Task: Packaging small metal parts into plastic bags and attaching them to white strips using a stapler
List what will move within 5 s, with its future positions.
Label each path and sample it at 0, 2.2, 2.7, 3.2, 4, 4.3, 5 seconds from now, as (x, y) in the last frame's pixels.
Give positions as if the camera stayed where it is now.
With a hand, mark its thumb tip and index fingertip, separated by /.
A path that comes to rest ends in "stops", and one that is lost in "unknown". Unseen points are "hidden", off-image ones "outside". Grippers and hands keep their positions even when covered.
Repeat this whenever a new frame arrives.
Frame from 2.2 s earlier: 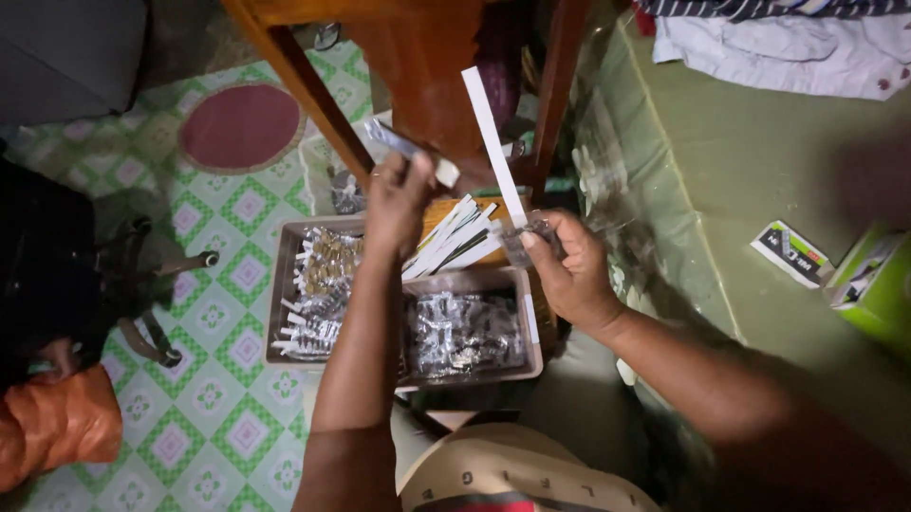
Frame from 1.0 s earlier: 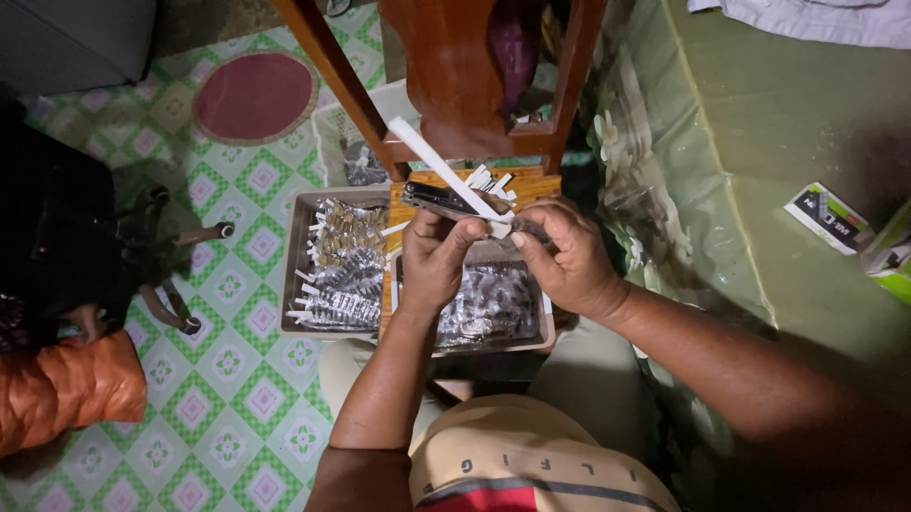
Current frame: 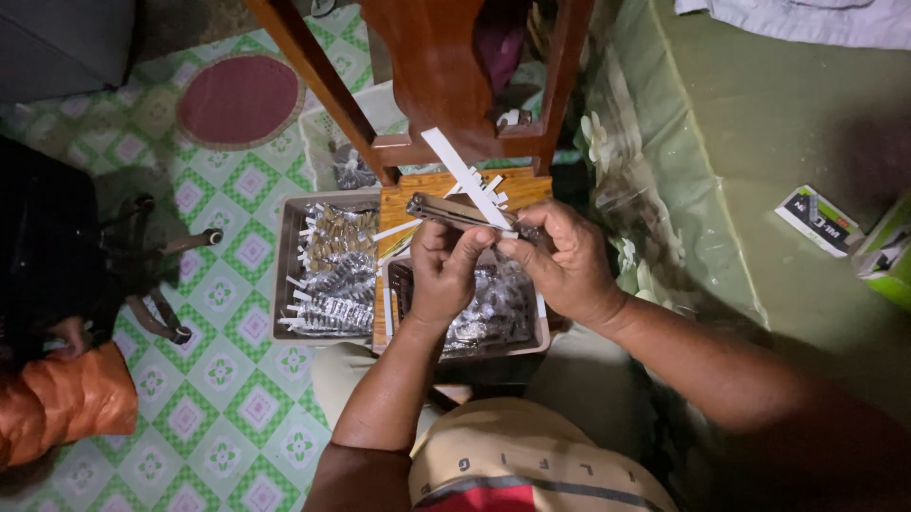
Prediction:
white strip with small bags attached: (475, 191) hidden hidden hidden (498, 170) (476, 188) (426, 243)
small clear bag of metal parts: hidden hidden hidden (472, 276) (443, 301) (425, 316) (425, 313)
left hand: (480, 233)/(477, 235) (485, 300)/(486, 283) (489, 291)/(486, 280) (480, 270)/(478, 265) (440, 301)/(445, 268) (419, 297)/(430, 282) (414, 301)/(417, 293)

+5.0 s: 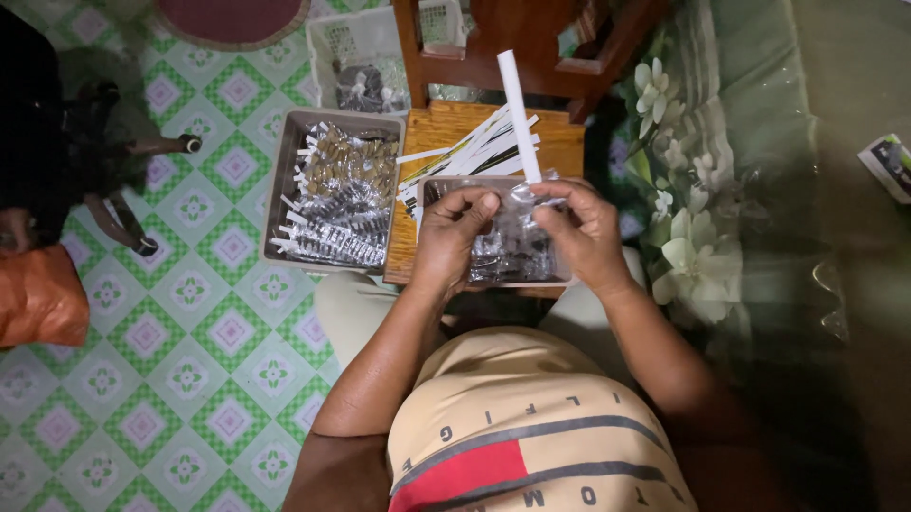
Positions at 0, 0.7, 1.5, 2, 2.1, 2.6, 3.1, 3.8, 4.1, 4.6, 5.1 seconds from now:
white strip with small bags attached: (522, 135) (537, 154) (512, 162) (572, 145) (575, 145) (541, 139) (525, 139) (540, 164) (534, 155) (546, 151) (553, 170)
small clear bag of metal parts: (505, 210) (533, 224) (540, 231) (566, 196) (571, 200) (552, 210) (548, 214) (561, 214) (554, 213) (563, 212) (572, 220)
left hand: (498, 195)/(499, 190) (521, 204)/(520, 211) (542, 250)/(551, 248) (540, 194)/(547, 190) (549, 195)/(553, 184) (552, 192)/(542, 161) (544, 191)/(514, 125) (550, 198)/(528, 127) (549, 198)/(524, 124) (554, 198)/(533, 121) (560, 208)/(545, 132)
right hand: (535, 214)/(534, 191) (556, 208)/(556, 213) (554, 240)/(556, 234) (586, 218)/(594, 187) (591, 217)/(612, 170) (566, 215)/(573, 178) (557, 219)/(560, 182) (552, 212)/(553, 204) (547, 215)/(549, 200) (557, 215)/(557, 202) (568, 214)/(567, 208)

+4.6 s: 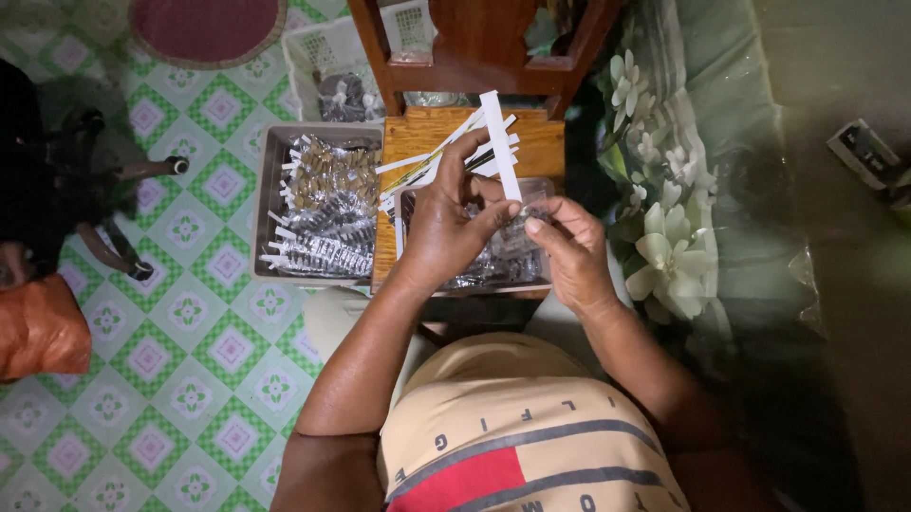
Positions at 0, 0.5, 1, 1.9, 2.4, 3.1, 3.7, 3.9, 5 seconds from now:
white strip with small bags attached: (505, 162) (515, 179) (505, 169) (507, 175) (509, 171) (507, 167) (511, 169) (513, 167) (527, 174)
small clear bag of metal parts: (527, 222) (538, 228) (527, 232) (534, 224) (535, 223) (535, 227) (533, 235) (537, 234) (548, 227)
left hand: (516, 209)/(487, 134) (523, 218)/(500, 144) (519, 216)/(492, 144) (522, 211)/(496, 146) (530, 212)/(499, 139) (523, 214)/(493, 134) (526, 213)/(496, 132) (528, 212)/(499, 133) (533, 214)/(505, 135)
right hand: (523, 225)/(523, 211) (536, 221)/(535, 215) (527, 233)/(524, 216) (524, 226)/(527, 218) (526, 227)/(528, 221) (528, 227)/(532, 218) (542, 233)/(539, 216) stops

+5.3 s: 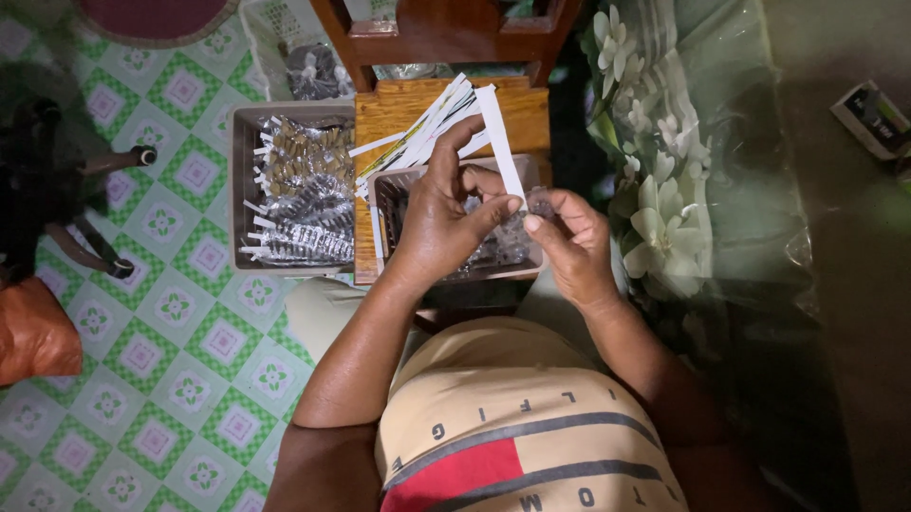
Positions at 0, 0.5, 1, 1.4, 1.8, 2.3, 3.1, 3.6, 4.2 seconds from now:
metal stapler: hidden hidden hidden hidden hidden hidden (432, 170) (433, 188) (447, 199)
white strip with small bags attached: (505, 159) (509, 157) (511, 166) (509, 164) (538, 153) (576, 142) (513, 161) (474, 184) (461, 188)
small clear bag of metal parts: (532, 216) (536, 216) (539, 219) (538, 220) (549, 224) (567, 219) (527, 222) (501, 237) (510, 238)
left hand: (515, 205)/(481, 119) (521, 205)/(490, 117) (523, 209)/(491, 123) (523, 213)/(492, 128) (481, 187)/(469, 154) (454, 248)/(453, 236) (443, 189)/(439, 168) (446, 214)/(452, 195) (465, 226)/(457, 212)
right hand: (525, 220)/(528, 202) (530, 220)/(534, 206) (533, 222)/(534, 211) (535, 225)/(536, 214) (557, 223)/(559, 209) (582, 209)/(589, 198) (532, 221)/(535, 210) (510, 239)/(511, 229) (503, 237)/(504, 228)

